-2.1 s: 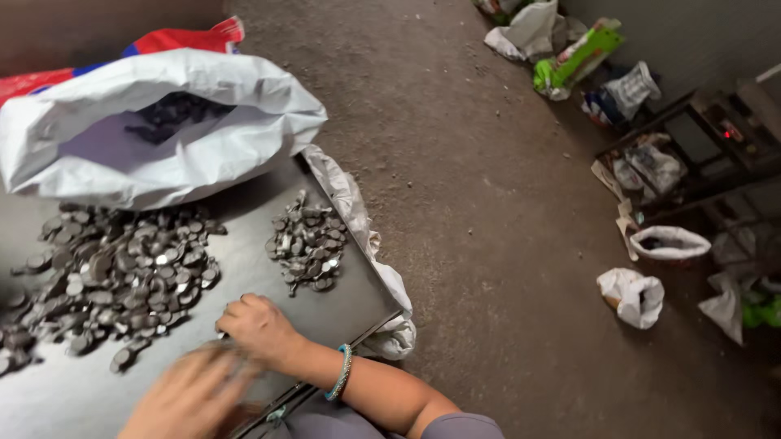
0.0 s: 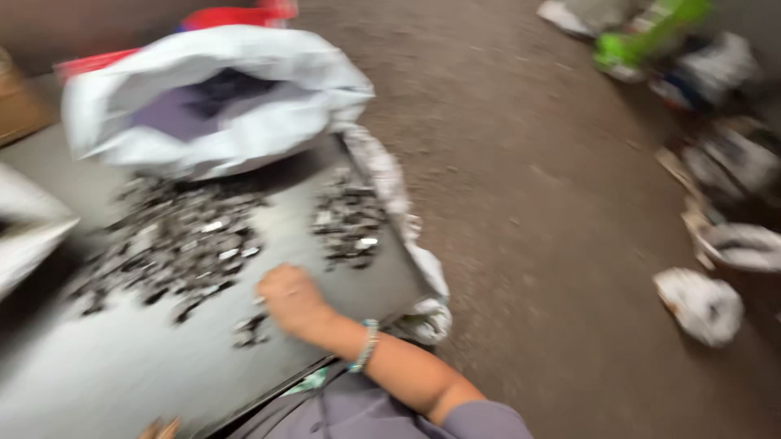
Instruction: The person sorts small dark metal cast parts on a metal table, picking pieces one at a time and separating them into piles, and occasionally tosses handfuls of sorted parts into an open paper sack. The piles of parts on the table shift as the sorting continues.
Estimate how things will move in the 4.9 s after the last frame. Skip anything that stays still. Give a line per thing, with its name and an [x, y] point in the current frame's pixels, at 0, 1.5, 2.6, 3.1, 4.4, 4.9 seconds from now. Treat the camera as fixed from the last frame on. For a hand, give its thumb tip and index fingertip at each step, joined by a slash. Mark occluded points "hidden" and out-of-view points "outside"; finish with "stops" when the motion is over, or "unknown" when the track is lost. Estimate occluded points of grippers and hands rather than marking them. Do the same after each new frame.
handful of dark metal cast parts: hidden [249, 339] [163, 334] [205, 324] [219, 343] [233, 367]
small bunch of metal cast parts: hidden [282, 312] [243, 323] [280, 290] [290, 298] [230, 325]
right hand: [263, 295]/[260, 294] [281, 297]/[276, 297] [258, 328]/[228, 310] [280, 291]/[271, 265] [289, 303]/[292, 283] [240, 319]/[213, 317]

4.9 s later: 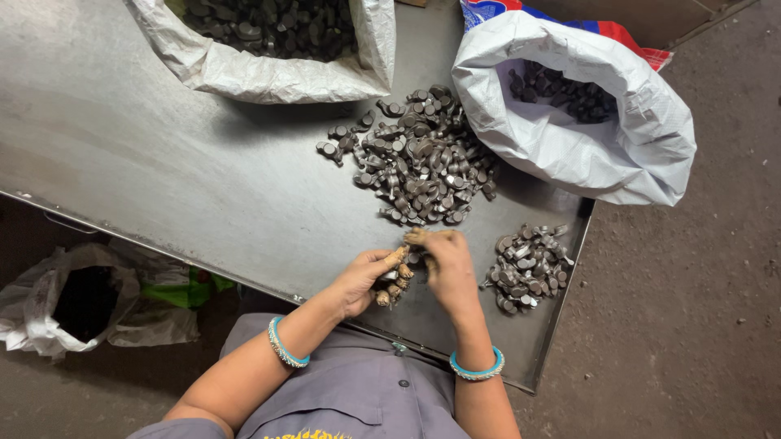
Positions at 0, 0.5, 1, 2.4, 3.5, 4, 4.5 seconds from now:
handful of dark metal cast parts: [390, 279] [396, 260] [404, 270] [381, 230] [396, 248] [400, 254] [355, 146]
small bunch of metal cast parts: [422, 254] [448, 262] [440, 263] [448, 243] [439, 244] [440, 244] [430, 203]
left hand: [400, 251]/[407, 268] [424, 274]/[418, 257] [421, 259]/[417, 266] [380, 207]/[384, 209] [415, 239]/[414, 244] [415, 235]/[422, 241] [338, 104]/[357, 116]
right hand: [429, 256]/[420, 239] [447, 272]/[458, 244] [440, 270]/[444, 251] [438, 250]/[442, 226] [450, 242]/[449, 228] [449, 236]/[444, 232] [414, 204]/[419, 178]

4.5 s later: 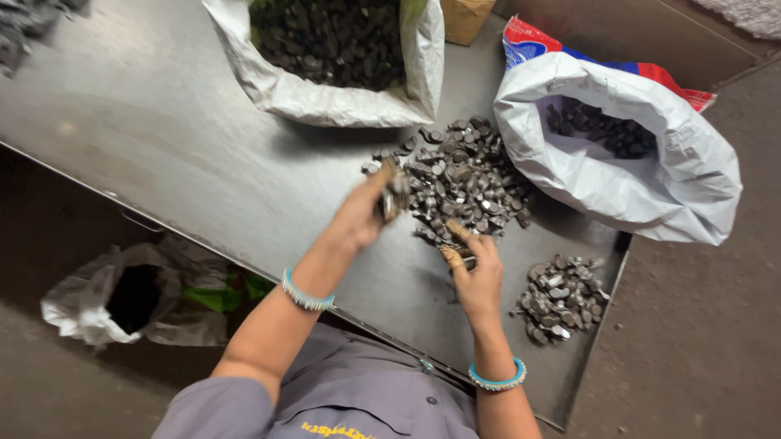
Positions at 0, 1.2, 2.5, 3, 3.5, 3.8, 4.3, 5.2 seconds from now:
handful of dark metal cast parts: hidden [387, 226] [398, 280] [431, 298] [395, 280] [410, 285] [431, 296] [416, 302]
small bunch of metal cast parts: [461, 252] [463, 287] [478, 288] [461, 298] [454, 281] [478, 293] [468, 300] [461, 295]
left hand: [381, 158]/[398, 168] [389, 257]/[387, 213] [419, 294]/[411, 280] [435, 275]/[443, 287] [401, 259]/[407, 268] [415, 266]/[421, 274] [423, 267]/[439, 275] [439, 296]/[430, 297]
right hand: [446, 252]/[452, 228] [464, 289]/[473, 276] [466, 292]/[480, 276] [471, 296]/[467, 285] [440, 281]/[458, 268] [488, 291]/[484, 278] [469, 289]/[467, 281] [464, 300]/[466, 284]

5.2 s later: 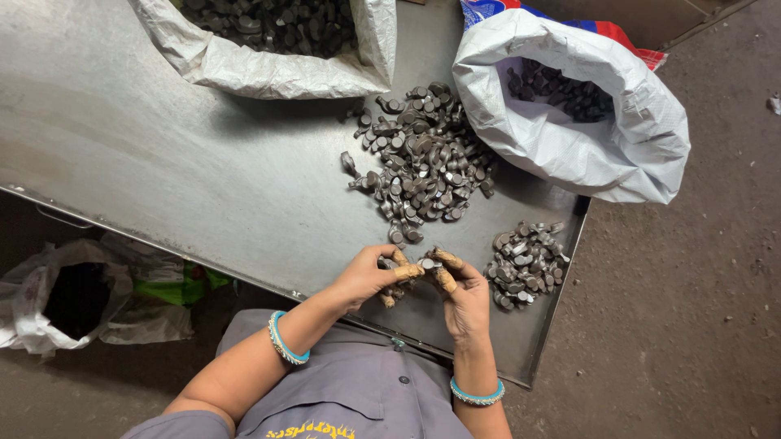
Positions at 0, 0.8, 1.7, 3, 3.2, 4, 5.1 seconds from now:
handful of dark metal cast parts: [393, 279] [381, 269] [386, 275] hidden hidden hidden hidden
handful of dark metal cast parts: hidden hidden hidden [355, 185] [360, 202] [393, 276] [388, 270]
small bunch of metal cast parts: [437, 268] [425, 247] [447, 281] [422, 254] [437, 271] [424, 276] [434, 272]
left hand: [415, 271]/[407, 272] [389, 244]/[397, 249] [400, 264]/[412, 254] [364, 211]/[362, 167] [370, 225]/[370, 187] [395, 251]/[403, 252] [396, 258]/[404, 262]
right hand: [441, 273]/[441, 256] [419, 254]/[426, 237] [456, 273]/[446, 259] [412, 261]/[424, 248] [440, 267]/[445, 250] [430, 272]/[429, 256] [438, 279]/[444, 259]

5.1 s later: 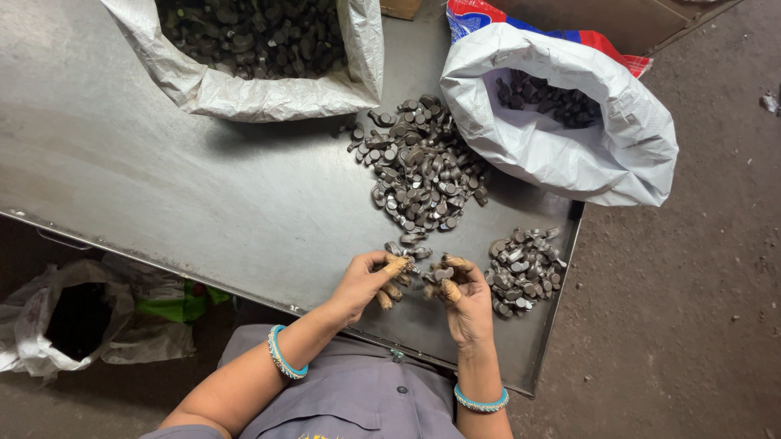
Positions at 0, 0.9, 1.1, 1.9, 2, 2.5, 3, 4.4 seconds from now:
handful of dark metal cast parts: [393, 276] [375, 270] [382, 275] [365, 272] [369, 275] [393, 288] [374, 267] [244, 47]
small bunch of metal cast parts: [439, 277] [446, 269] [451, 275] [428, 269] [435, 272] [462, 282] [417, 276] [544, 276]
left hand: [401, 264]/[408, 267] [378, 242]/[385, 260] [386, 247]/[398, 262] [388, 271]/[387, 248] [395, 277]/[392, 256] [410, 281]/[417, 269] [373, 238]/[392, 252] [227, 70]/[262, 56]
right hand: [443, 284]/[449, 263] [452, 272]/[456, 257] [459, 274]/[454, 259] [422, 273]/[431, 250] [436, 271]/[439, 254] [475, 271]/[469, 270] [418, 287]/[421, 262] [534, 275]/[548, 267]

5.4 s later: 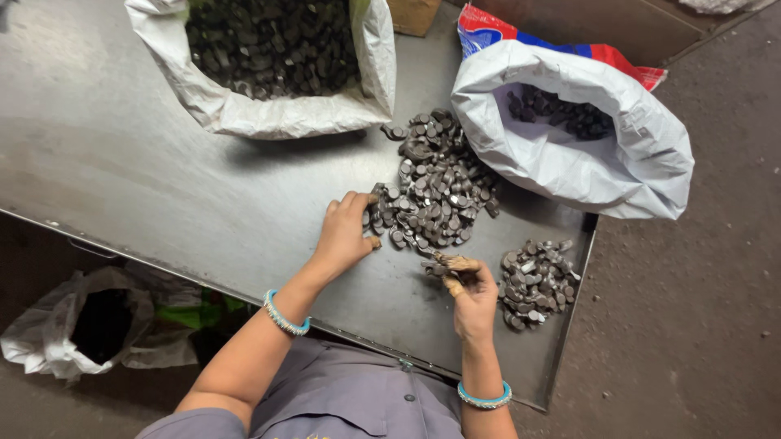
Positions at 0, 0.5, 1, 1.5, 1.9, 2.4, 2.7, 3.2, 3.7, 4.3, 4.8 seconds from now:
handful of dark metal cast parts: [375, 217] [395, 267] [413, 294] [387, 274] [378, 257] [394, 264] [409, 274] [394, 276] [401, 274] [401, 279] [408, 285]
small bunch of metal cast parts: [443, 270] [447, 283] [443, 288] [424, 265] [454, 275] [462, 280] [468, 284] [440, 272] [447, 277] [443, 282] [442, 283]
left hand: [376, 241]/[375, 200] [412, 278]/[405, 258] [417, 273]/[421, 276] [393, 250]/[399, 260] [392, 274]/[384, 243] [406, 279]/[399, 253] [419, 283]/[415, 261] [397, 245]/[409, 264] [422, 292]/[419, 270] [427, 287]/[423, 276] [423, 279]/[420, 279]
right hand: [446, 280]/[454, 266] [456, 292]/[468, 272] [456, 284]/[450, 276] [430, 267]/[415, 241] [455, 287]/[455, 262] [470, 274]/[469, 263] [481, 278]/[472, 273] [434, 276]/[441, 258] [452, 285]/[458, 261] [450, 291]/[456, 270] [443, 292]/[446, 270]

